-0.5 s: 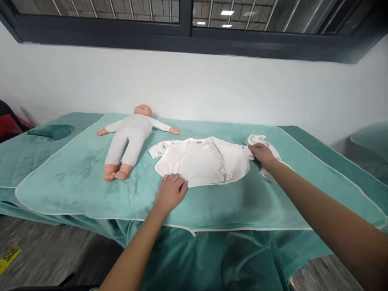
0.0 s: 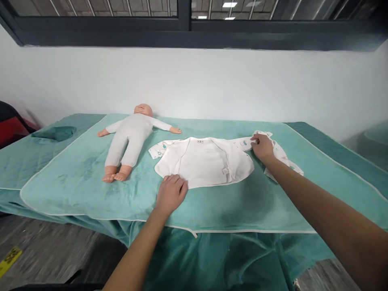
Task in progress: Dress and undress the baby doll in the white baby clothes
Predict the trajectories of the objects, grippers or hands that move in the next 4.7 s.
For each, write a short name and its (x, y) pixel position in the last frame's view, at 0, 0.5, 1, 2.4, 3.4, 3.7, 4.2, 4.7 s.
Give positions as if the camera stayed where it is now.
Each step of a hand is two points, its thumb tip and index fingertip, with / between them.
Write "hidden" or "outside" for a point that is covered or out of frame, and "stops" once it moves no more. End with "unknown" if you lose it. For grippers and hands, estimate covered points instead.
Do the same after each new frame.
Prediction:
white printed baby shirt: (202, 162) (203, 162) (204, 162) (206, 160) (177, 159) stops
left hand: (186, 182)/(183, 189) (185, 182)/(183, 190) (185, 181)/(183, 189) (185, 181)/(183, 189) (151, 156)/(153, 151) (145, 157)/(148, 147) (154, 153)/(156, 156) (153, 153)/(155, 156)
right hand: (253, 144)/(250, 140) (252, 145)/(254, 142) (256, 144)/(255, 144) (255, 150)/(248, 146) (182, 154)/(178, 151) (180, 155)/(177, 150) (175, 159)/(175, 149) (174, 159)/(175, 149)

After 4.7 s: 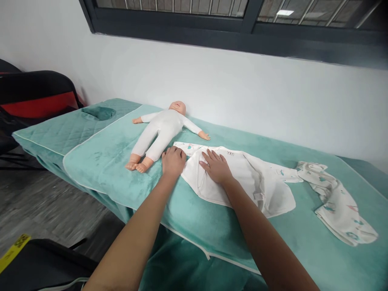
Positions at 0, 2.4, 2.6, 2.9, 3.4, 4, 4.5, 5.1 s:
baby doll: (164, 128) (252, 172) (250, 172) (249, 178) (252, 174) (252, 172) (253, 173) (249, 175)
white printed baby shirt: (238, 177) (238, 177) (238, 177) (236, 175) (225, 174) (225, 175) (222, 177) (221, 175)
left hand: (182, 152)/(183, 154) (252, 185)/(233, 163) (241, 178)/(231, 168) (217, 170)/(220, 175) (207, 158)/(206, 155) (198, 149)/(199, 151) (211, 159)/(213, 159) (200, 150)/(196, 148)
right hand: (201, 163)/(203, 153) (249, 138)/(246, 141) (249, 139)/(258, 130) (210, 156)/(208, 148) (215, 146)/(214, 139) (208, 154)/(212, 151) (213, 153)/(212, 151) (273, 162)/(273, 174)

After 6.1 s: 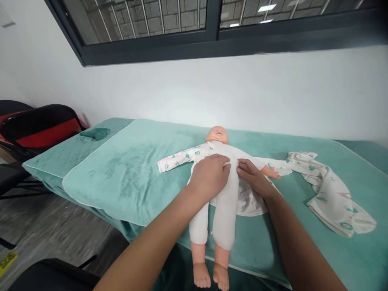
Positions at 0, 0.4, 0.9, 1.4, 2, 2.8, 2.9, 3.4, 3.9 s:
baby doll: (221, 174) (218, 175) (218, 174) (219, 174) (210, 170) (209, 172) (210, 171) (211, 176) (211, 176)
white printed baby shirt: (209, 162) (209, 170) (208, 170) (211, 168) (234, 179) (238, 178) (237, 177) (213, 169) (213, 169)
left hand: (229, 165)/(233, 166) (180, 173)/(184, 160) (175, 157)/(180, 146) (237, 149)/(236, 142) (245, 152)/(253, 146) (249, 159)/(251, 151) (247, 154)/(252, 152) (189, 161)/(191, 160) (186, 176)/(191, 172)
right hand: (237, 170)/(236, 163) (237, 171)/(236, 163) (237, 173)/(236, 163) (238, 170)/(233, 160) (257, 159)/(258, 163) (269, 166)/(257, 155) (266, 173)/(251, 157) (271, 185)/(245, 172) (249, 171)/(248, 169)

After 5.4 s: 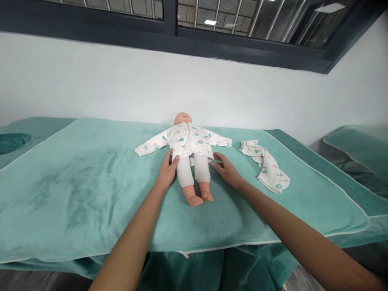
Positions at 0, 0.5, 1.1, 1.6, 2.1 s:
white printed baby pants: (267, 165) (267, 165) (199, 207) (188, 221) (209, 243)
left hand: (178, 156)/(175, 149) (184, 174)/(183, 166) (192, 181)/(191, 173) (167, 185)/(167, 177) (217, 226)/(209, 192)
right hand: (213, 163)/(213, 152) (273, 176)/(271, 164) (227, 246)/(213, 226) (206, 186)/(211, 183) (202, 183)/(208, 190)

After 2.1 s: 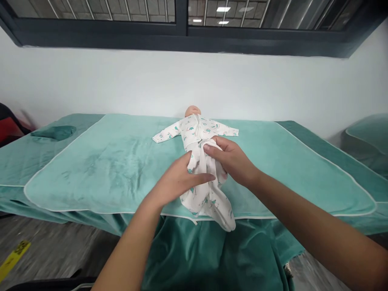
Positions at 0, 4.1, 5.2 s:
white printed baby pants: (206, 184) (214, 154) (195, 147)
left hand: (211, 173)/(208, 157) (209, 134)/(208, 133) (197, 131)/(193, 129)
right hand: (202, 146)/(208, 155) (218, 140)/(218, 142) (198, 139)/(200, 138)

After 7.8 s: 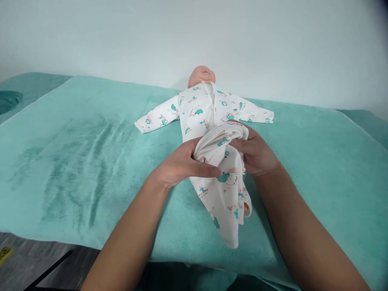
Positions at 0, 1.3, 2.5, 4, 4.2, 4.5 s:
baby doll: (206, 118) (212, 137) (213, 128) stops
white printed baby pants: (223, 175) (235, 223) (213, 190) (210, 181) (207, 183) (214, 185)
left hand: (223, 165)/(224, 150) (217, 234)/(214, 220) (185, 167)/(188, 161) (188, 161)/(187, 155) (181, 163)/(180, 148) (203, 145)/(202, 130)
right hand: (227, 140)/(221, 132) (218, 199)/(218, 196) (209, 162)/(208, 158) (210, 159)/(208, 154) (210, 164)/(205, 153) (224, 137)/(233, 128)

